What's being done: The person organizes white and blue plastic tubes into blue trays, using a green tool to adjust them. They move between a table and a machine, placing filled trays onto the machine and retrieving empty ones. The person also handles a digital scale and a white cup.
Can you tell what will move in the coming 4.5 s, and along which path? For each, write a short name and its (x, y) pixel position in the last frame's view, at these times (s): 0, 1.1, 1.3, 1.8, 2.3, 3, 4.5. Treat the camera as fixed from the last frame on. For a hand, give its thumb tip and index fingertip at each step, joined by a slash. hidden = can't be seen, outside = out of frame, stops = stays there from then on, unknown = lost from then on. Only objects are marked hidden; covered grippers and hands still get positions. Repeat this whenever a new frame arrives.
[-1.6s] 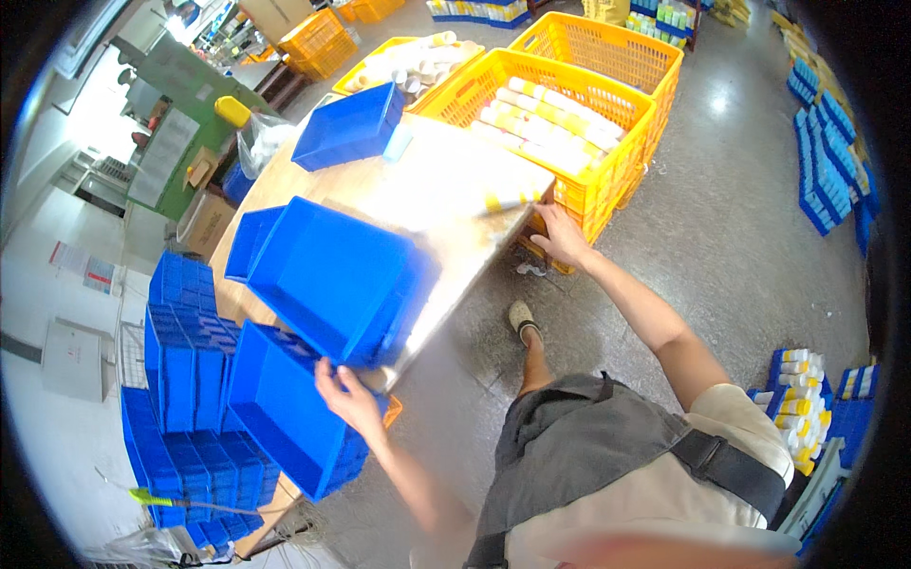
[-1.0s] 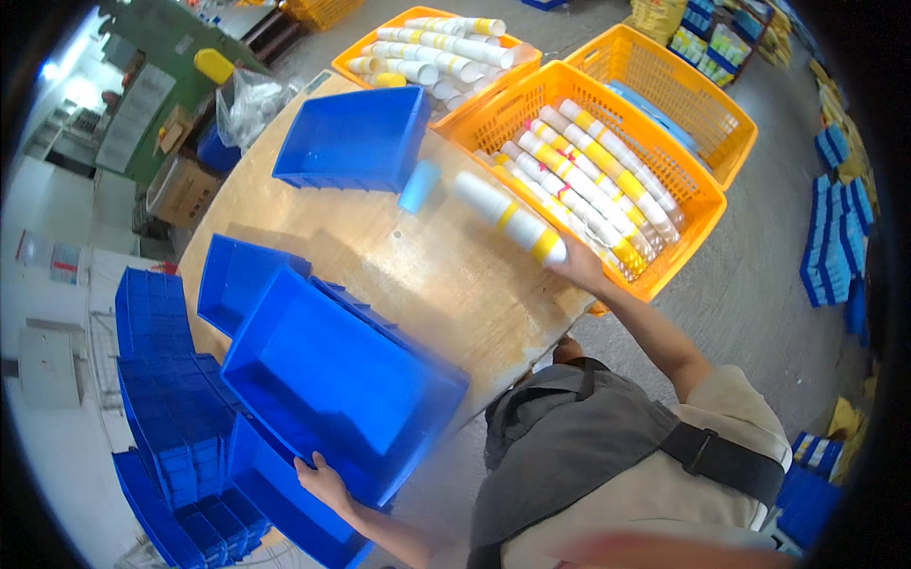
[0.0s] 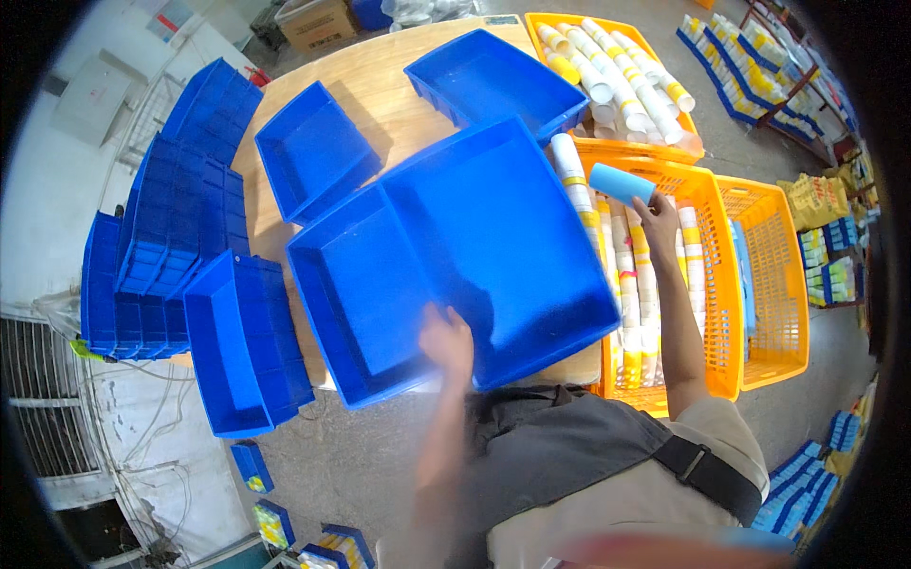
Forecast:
blue plastic tray: (501, 249) (490, 318) (496, 312) stops
light blue cup: (622, 185) (516, 226) (526, 221) stops
light blue cup: hidden (540, 212) (490, 232) stops
left hand: (452, 311)/(431, 300) (444, 363)/(420, 353) (441, 364)/(419, 353) (573, 347)/(574, 326) (732, 298)/(712, 276) (735, 298)/(725, 275) (742, 319)/(728, 312)
right hand: (633, 198)/(635, 197) (519, 244)/(523, 242) (492, 257)/(493, 249) (639, 331)/(646, 315) (735, 334)/(737, 333) (731, 328)/(730, 323) (738, 263)/(736, 257)

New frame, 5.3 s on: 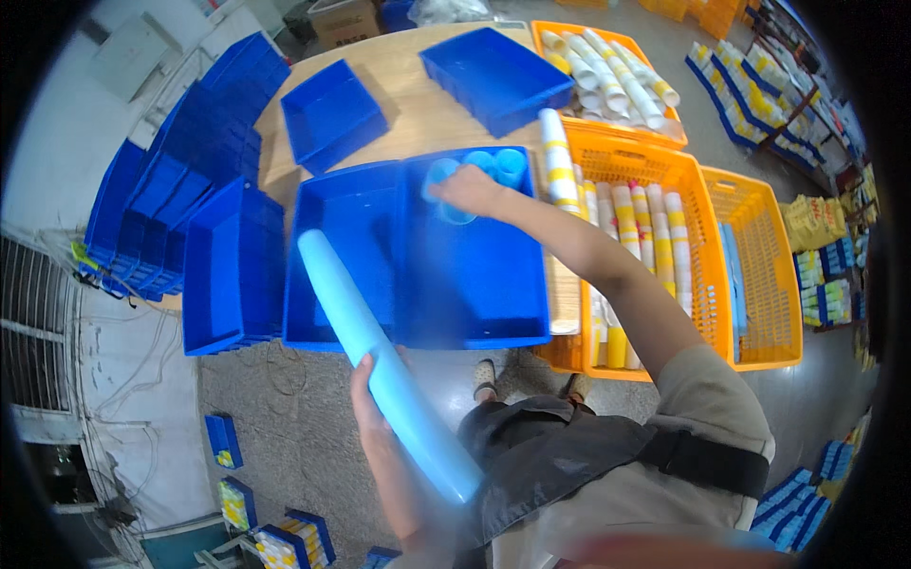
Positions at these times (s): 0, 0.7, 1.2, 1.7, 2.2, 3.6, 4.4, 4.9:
long stack of blue cups: (382, 367) (333, 345) (333, 278) (353, 262) (353, 262) (358, 350) (354, 351) (367, 345)
short stack of blue cups: (450, 192) (424, 194) (387, 232) (455, 234) (451, 169) stops
left hand: (367, 354)/(396, 348) (314, 334)/(339, 331) (365, 283)/(325, 246) (314, 332)/(321, 296) (436, 267)/(433, 234) (396, 233)/(420, 250) (402, 236)/(423, 263) (419, 237)/(446, 266)
right hand: (452, 196)/(445, 191) (422, 181)/(421, 178) (408, 215)/(409, 205) (478, 274)/(492, 272) (458, 165)/(469, 161) (426, 196)/(415, 213) (445, 217)/(420, 231) (505, 225)/(476, 233)

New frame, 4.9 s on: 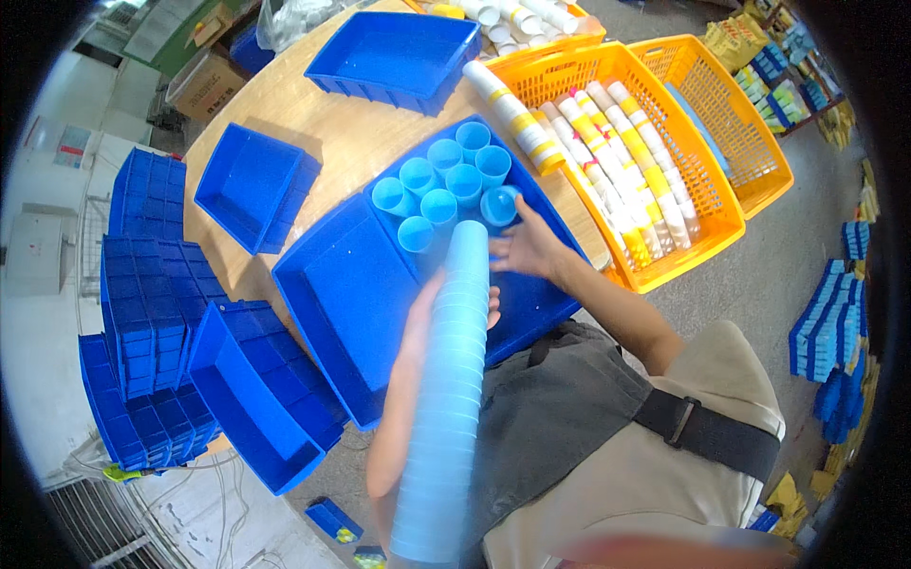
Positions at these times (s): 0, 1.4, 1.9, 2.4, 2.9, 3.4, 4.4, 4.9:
long stack of blue cups: (447, 391) (459, 381) (451, 400) (476, 405) (513, 407) stops
left hand: (445, 269)/(482, 279) (467, 314)/(491, 327) (449, 350)/(475, 361) (471, 362)/(498, 359) (497, 382)/(531, 373) (499, 418)/(525, 399) (516, 413)/(530, 396) (521, 423)/(512, 402)
right hand: (507, 204)/(479, 225) (507, 250)/(484, 272) (485, 282)/(468, 304) (536, 256)/(515, 267) (513, 312)/(496, 334) (474, 324)/(466, 340) (543, 350)/(520, 326) (527, 357)/(491, 343)

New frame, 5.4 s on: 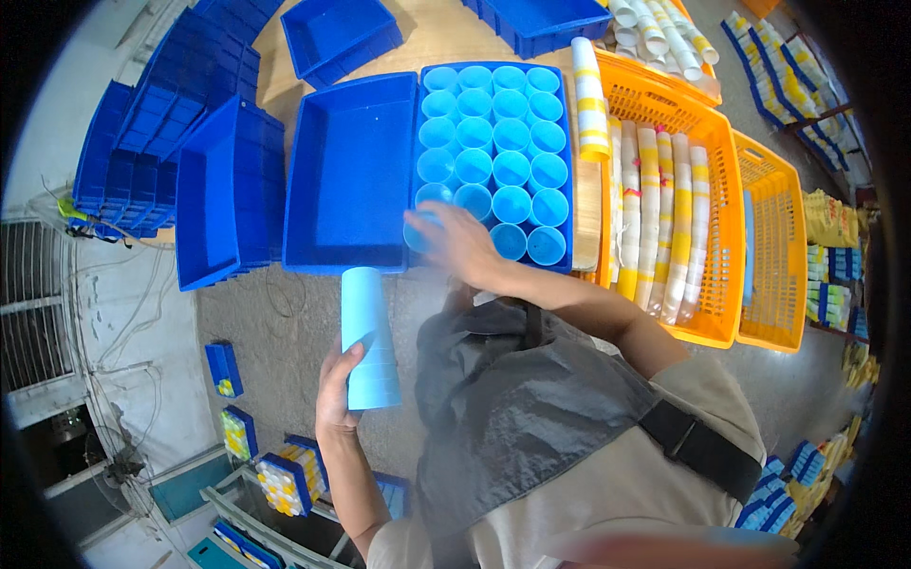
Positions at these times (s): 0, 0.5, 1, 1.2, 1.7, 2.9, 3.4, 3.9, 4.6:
long stack of blue cups: (369, 337) (362, 222) (316, 151) (320, 148) (287, 149) (326, 127) hidden hidden hidden
light blue cup: hidden hidden (380, 112) (393, 91) stops
left hand: (357, 347)/(367, 329) (351, 247)/(346, 219) (297, 169)/(299, 140) (290, 165)/(291, 148) (271, 166)/(269, 148) (313, 128)/(315, 120) (368, 140)/(372, 129) (382, 147)/(381, 137) (656, 355)/(661, 335)
right hand: (425, 260)/(414, 210) (386, 191)/(397, 166) (398, 100)/(368, 110) (338, 120)/(332, 134) (336, 111)/(327, 126) (368, 132)/(363, 148) (409, 121)/(392, 127) (587, 205)/(557, 180) (700, 310)/(704, 307)

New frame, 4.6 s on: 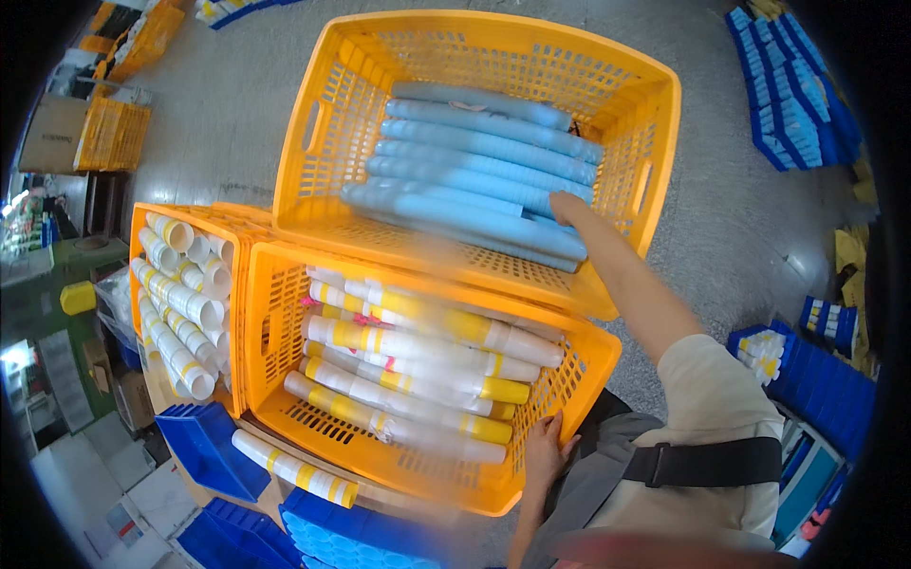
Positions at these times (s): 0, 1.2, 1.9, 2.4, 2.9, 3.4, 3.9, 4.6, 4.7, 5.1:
long stack of blue cups: (477, 181) (551, 280) (634, 366) (584, 550) outside outside outside outside outside outside
left hand: (576, 438)/(559, 413) (593, 451)/(573, 445) (568, 488)/(544, 471) outside outside outside outside outside outside outside
right hand: (560, 217)/(556, 203) (670, 370)/(677, 303) (714, 397)/(712, 352) (683, 478)/(638, 486) outside outside outside outside outside outside

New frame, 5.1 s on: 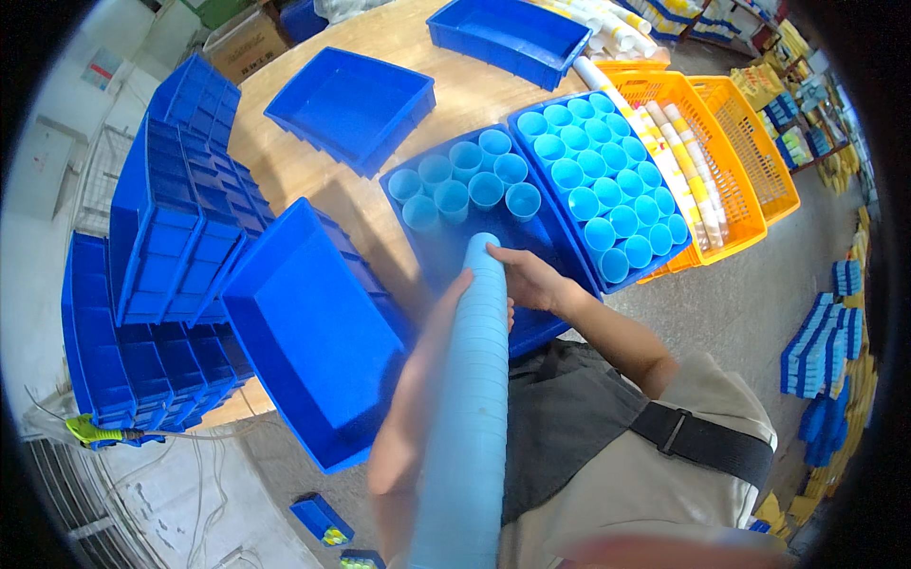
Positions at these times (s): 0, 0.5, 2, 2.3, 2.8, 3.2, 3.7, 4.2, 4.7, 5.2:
long stack of blue cups: (467, 401) (474, 413) (479, 446) (503, 445) (492, 455) (499, 459) (499, 447) (514, 429) (497, 455) (483, 452)
left hand: (470, 268)/(500, 287) (454, 288)/(491, 299) (473, 346)/(497, 355) (507, 337)/(531, 351) (497, 355)/(514, 360) (472, 379)/(501, 370) (495, 381)/(516, 380) (517, 386)/(514, 377) (493, 403)/(498, 391) (467, 411)/(489, 405)
right hand: (494, 225)/(474, 249) (476, 240)/(461, 266) (480, 307)/(466, 326) (542, 273)/(519, 295) (510, 309)/(497, 331) (495, 273)/(482, 285) (534, 369)/(516, 349) (547, 344)/(531, 326) (527, 359)/(503, 348) (507, 357)/(485, 318)

